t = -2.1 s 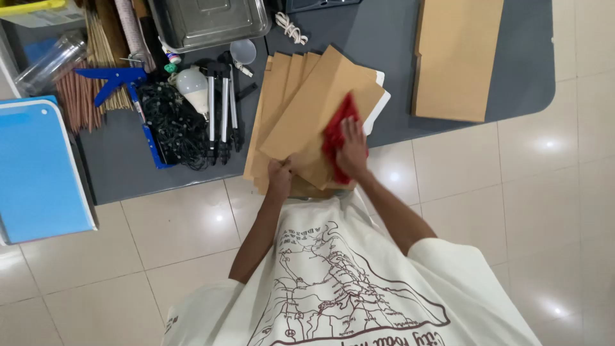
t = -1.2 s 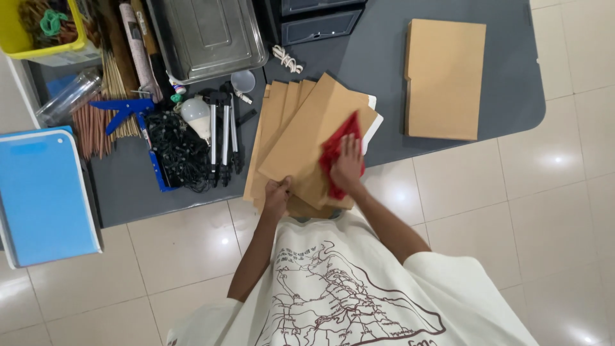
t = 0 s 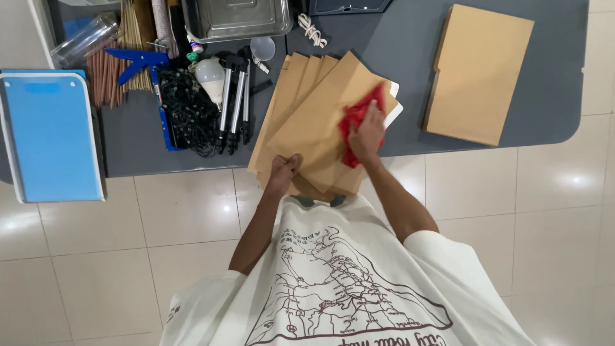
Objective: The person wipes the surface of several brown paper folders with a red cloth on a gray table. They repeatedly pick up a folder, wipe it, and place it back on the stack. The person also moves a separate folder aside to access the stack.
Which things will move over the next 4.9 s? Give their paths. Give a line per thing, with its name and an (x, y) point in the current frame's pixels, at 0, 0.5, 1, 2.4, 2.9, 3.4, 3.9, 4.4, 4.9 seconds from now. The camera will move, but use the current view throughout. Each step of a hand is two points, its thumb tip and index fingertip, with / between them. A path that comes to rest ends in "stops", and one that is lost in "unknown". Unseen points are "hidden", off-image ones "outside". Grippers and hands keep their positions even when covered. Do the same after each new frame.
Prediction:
red cloth: (361, 125) (358, 142) (285, 157) (313, 166) (342, 152) (364, 135) (344, 124) (315, 178) (370, 140)
brown paper folder: (332, 122) (327, 126) (330, 121) (331, 122) (325, 136) (319, 146) (318, 159) (322, 149) (321, 148)
left hand: (296, 155)/(292, 163) (293, 158)/(289, 171) (265, 148)/(285, 145) (294, 154)/(296, 152) (282, 163)/(287, 164) (273, 169)/(276, 173) (274, 169)/(275, 179) (281, 170)/(276, 182) (276, 163)/(275, 163)
right hand: (351, 123)/(373, 101) (352, 146)/(362, 120) (288, 173)/(277, 149) (319, 181)/(305, 152) (339, 158)/(342, 132) (356, 135)/(368, 112) (332, 129)/(335, 103) (319, 196)/(305, 171) (378, 129)/(387, 124)

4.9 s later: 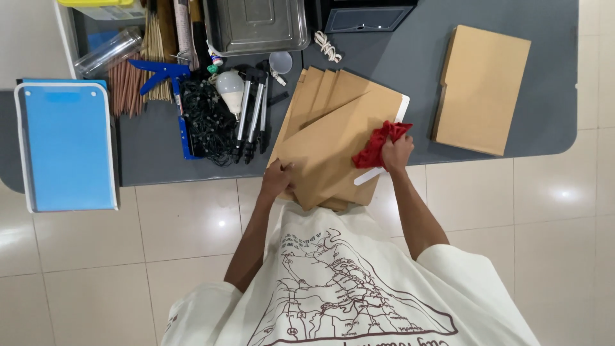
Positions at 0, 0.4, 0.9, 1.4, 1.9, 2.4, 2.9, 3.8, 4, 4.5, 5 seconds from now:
red cloth: (381, 144) (379, 154) (429, 150) (410, 162) (363, 165) (336, 167) (384, 140) (376, 138) (323, 145) (324, 114) (297, 136)
brown paper folder: (336, 151) (337, 143) (352, 150) (333, 130) (334, 133) (335, 130) (331, 130) (330, 134) (333, 132) (335, 132) (340, 132)
left hand: (294, 165)/(291, 165) (297, 146)/(291, 157) (286, 142)/(290, 145) (290, 155)/(289, 150) (289, 159)/(289, 150) (291, 156)/(291, 150) (287, 156)/(288, 150) (283, 156)/(287, 154) (284, 156)/(289, 154) (291, 161)/(293, 157) (292, 165)/(290, 160)
right hand: (389, 134)/(396, 130) (390, 146)/(393, 140) (412, 165)/(407, 145) (429, 154)/(425, 147) (362, 174)/(366, 146) (333, 187)/(332, 155) (376, 137)/(394, 121) (369, 137)/(388, 120) (318, 155)/(322, 129) (314, 116)/(320, 93) (299, 149)/(289, 125)

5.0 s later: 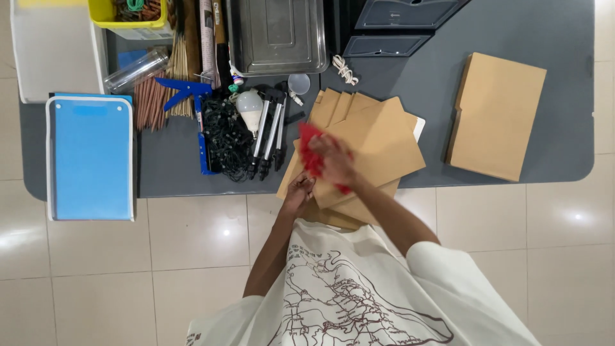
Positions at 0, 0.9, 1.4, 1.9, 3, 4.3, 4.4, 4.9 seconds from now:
red cloth: (318, 154) (375, 127) (371, 126) (388, 124) (325, 167) (386, 143) (365, 136) (382, 163)
right hand: (319, 167)/(311, 143) (367, 128)/(381, 107) (368, 130)/(374, 106) (382, 125)/(396, 106) (318, 187)/(324, 158) (379, 139)/(400, 126) (358, 130)/(373, 116) (373, 167)/(383, 146)

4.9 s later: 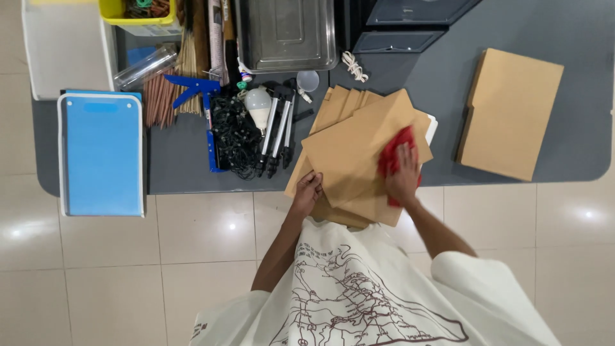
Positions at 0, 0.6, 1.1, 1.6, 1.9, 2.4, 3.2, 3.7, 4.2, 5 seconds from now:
red cloth: (397, 161) (321, 162) (366, 177) (389, 175) (404, 182) (399, 165) (399, 165) (399, 165) (399, 165) (393, 166)
brown paper folder: (366, 148) (369, 146) (355, 156) (359, 161) (393, 132) (491, 141) (501, 124) (500, 123) (500, 122) (523, 108)
left hand: (320, 174)/(323, 176) (317, 179)/(321, 171) (311, 185)/(313, 186) (337, 202)/(339, 195) (373, 202)/(368, 198) (452, 196)/(447, 192) (409, 200)/(406, 198) (406, 200)/(403, 199) (402, 200)/(399, 200) (343, 203)/(323, 199)
right hand: (388, 166)/(399, 145) (319, 182)/(320, 156) (369, 196)/(369, 168) (390, 192)/(406, 160) (423, 183)/(413, 161) (523, 161)/(521, 154) (525, 140)/(540, 136) (524, 138)/(537, 137) (523, 140)/(537, 137) (388, 196)/(399, 164)

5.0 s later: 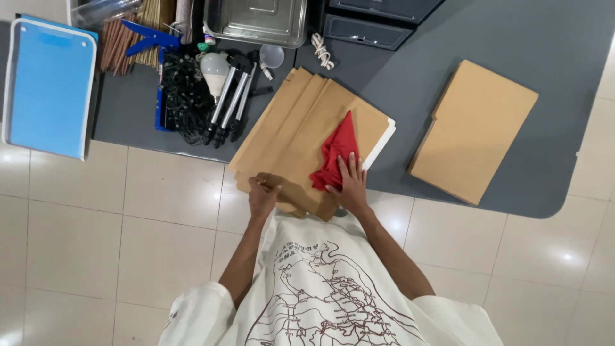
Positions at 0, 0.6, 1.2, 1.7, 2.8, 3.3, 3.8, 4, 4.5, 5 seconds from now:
red cloth: (337, 157) (319, 169) (348, 150) (355, 130) (301, 156) (304, 140) (355, 158) (296, 161) (337, 155) (367, 166)
brown paper folder: (329, 150) (339, 147) (340, 144) (337, 137) (343, 140) (342, 139) (342, 135) (340, 134) (343, 135) (337, 141)
left hand: (280, 187)/(261, 179) (282, 160)/(277, 153) (280, 155)/(282, 151) (278, 151)/(276, 153) (278, 151)/(283, 150) (279, 151)/(285, 151) (279, 152)/(284, 149) (284, 157)/(287, 152) (291, 157)/(293, 151) (285, 160)/(285, 159)
right hand: (326, 187)/(340, 156) (321, 191)/(323, 171) (341, 165)/(342, 133) (344, 137)/(353, 111) (296, 170)/(295, 146) (293, 151)/(300, 131) (343, 154)/(359, 141) (297, 171)/(307, 142) (324, 157)/(345, 141) (363, 176)/(371, 152)

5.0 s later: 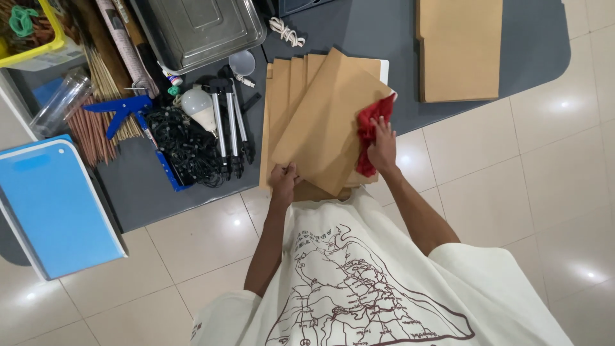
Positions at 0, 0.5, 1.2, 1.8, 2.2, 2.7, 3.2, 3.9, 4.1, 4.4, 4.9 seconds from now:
red cloth: (373, 133) (333, 122) (361, 131) (393, 129) (411, 121) (441, 97) (432, 119) (326, 127) (329, 119) (341, 110) (334, 98)
brown paper folder: (332, 121) (341, 137) (339, 140) (335, 127) (372, 108) (380, 108) (347, 106) (339, 120) stops
left hand: (294, 163)/(294, 162) (295, 168)/(295, 171) (292, 173)/(293, 174) (295, 144)/(294, 139) (317, 130)/(318, 124) (325, 142)/(339, 135) (305, 169)/(309, 148) (301, 163)/(301, 154) (297, 163)/(297, 158) stops
right hand: (375, 144)/(372, 118) (341, 141)/(327, 115) (367, 150)/(359, 129) (394, 125)/(395, 109) (421, 106)/(418, 98) (449, 88)/(441, 82) (432, 109)/(431, 102) (332, 161)/(326, 114) (333, 144)/(326, 106) (343, 125)/(345, 97) (322, 106)/(342, 80)

